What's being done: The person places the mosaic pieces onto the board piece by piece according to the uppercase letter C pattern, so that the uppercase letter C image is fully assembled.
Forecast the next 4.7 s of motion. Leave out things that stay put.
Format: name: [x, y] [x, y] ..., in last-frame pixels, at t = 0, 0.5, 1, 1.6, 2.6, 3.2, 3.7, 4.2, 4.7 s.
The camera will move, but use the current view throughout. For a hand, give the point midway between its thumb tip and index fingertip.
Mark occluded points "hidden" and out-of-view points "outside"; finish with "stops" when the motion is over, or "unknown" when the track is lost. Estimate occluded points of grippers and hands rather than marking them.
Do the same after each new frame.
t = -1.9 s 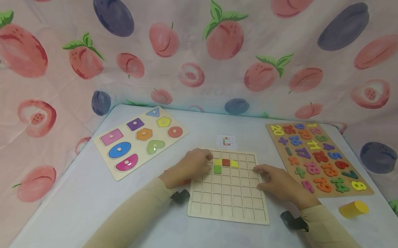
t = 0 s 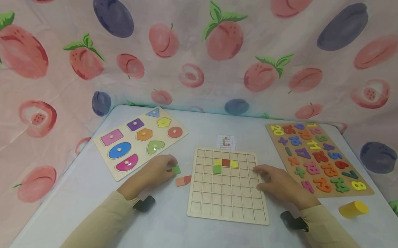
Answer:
green square tile: [176, 170] [176, 169] [179, 168] [194, 172] [209, 176] [213, 177] [215, 177] stops
left hand: [178, 169] [178, 168] [181, 166] [194, 170] [209, 173] [213, 174] [216, 175] stops

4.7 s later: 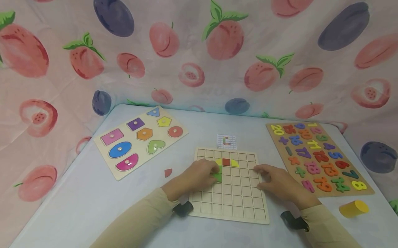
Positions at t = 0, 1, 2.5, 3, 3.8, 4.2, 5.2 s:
left hand: [219, 175] [219, 175] [201, 168] [189, 170] [191, 175] stops

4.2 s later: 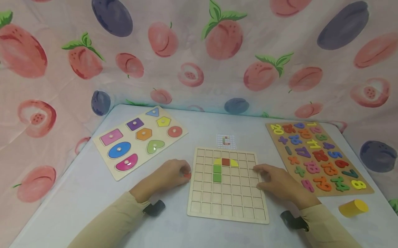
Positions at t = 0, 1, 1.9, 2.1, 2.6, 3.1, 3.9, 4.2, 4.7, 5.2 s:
red quarter-circle tile: [188, 176] [186, 174] [187, 172] [191, 174] [205, 178] [212, 183] [215, 186] stops
left hand: [190, 176] [190, 173] [192, 173] [197, 174] [211, 180] [217, 184] [219, 186] [218, 184] stops

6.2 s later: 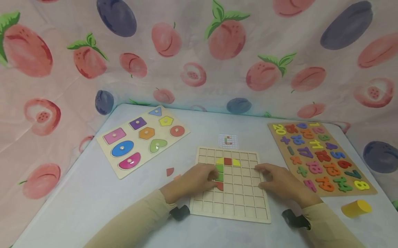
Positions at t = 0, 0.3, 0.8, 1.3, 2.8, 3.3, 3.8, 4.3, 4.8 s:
orange square tile: [177, 178] hidden hidden hidden [180, 179] [180, 178] [188, 174] [205, 177] [216, 181]
left hand: [218, 181] [215, 180] [211, 177] [192, 167] [183, 177] [183, 177] [193, 173] [207, 177] [219, 182]

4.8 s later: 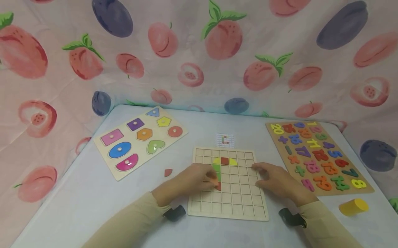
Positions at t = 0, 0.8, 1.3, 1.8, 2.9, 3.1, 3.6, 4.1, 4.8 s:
orange square tile: [214, 181] [221, 184] [224, 186] stops
left hand: [217, 183] [224, 184] [226, 186] [228, 185] [224, 180] [218, 174] [200, 168] [182, 168] [172, 170]

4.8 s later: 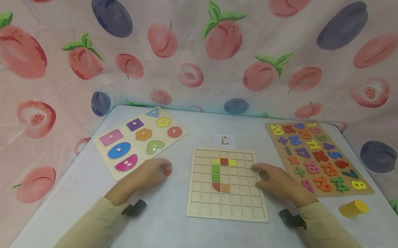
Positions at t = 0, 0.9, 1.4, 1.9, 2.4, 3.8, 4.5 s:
red quarter-circle tile: [167, 172] [168, 172] [172, 171] [184, 172] [196, 176] [219, 182] [225, 183]
left hand: [171, 171] [169, 172] [174, 171] [185, 172] [197, 175] [220, 183] [226, 183]

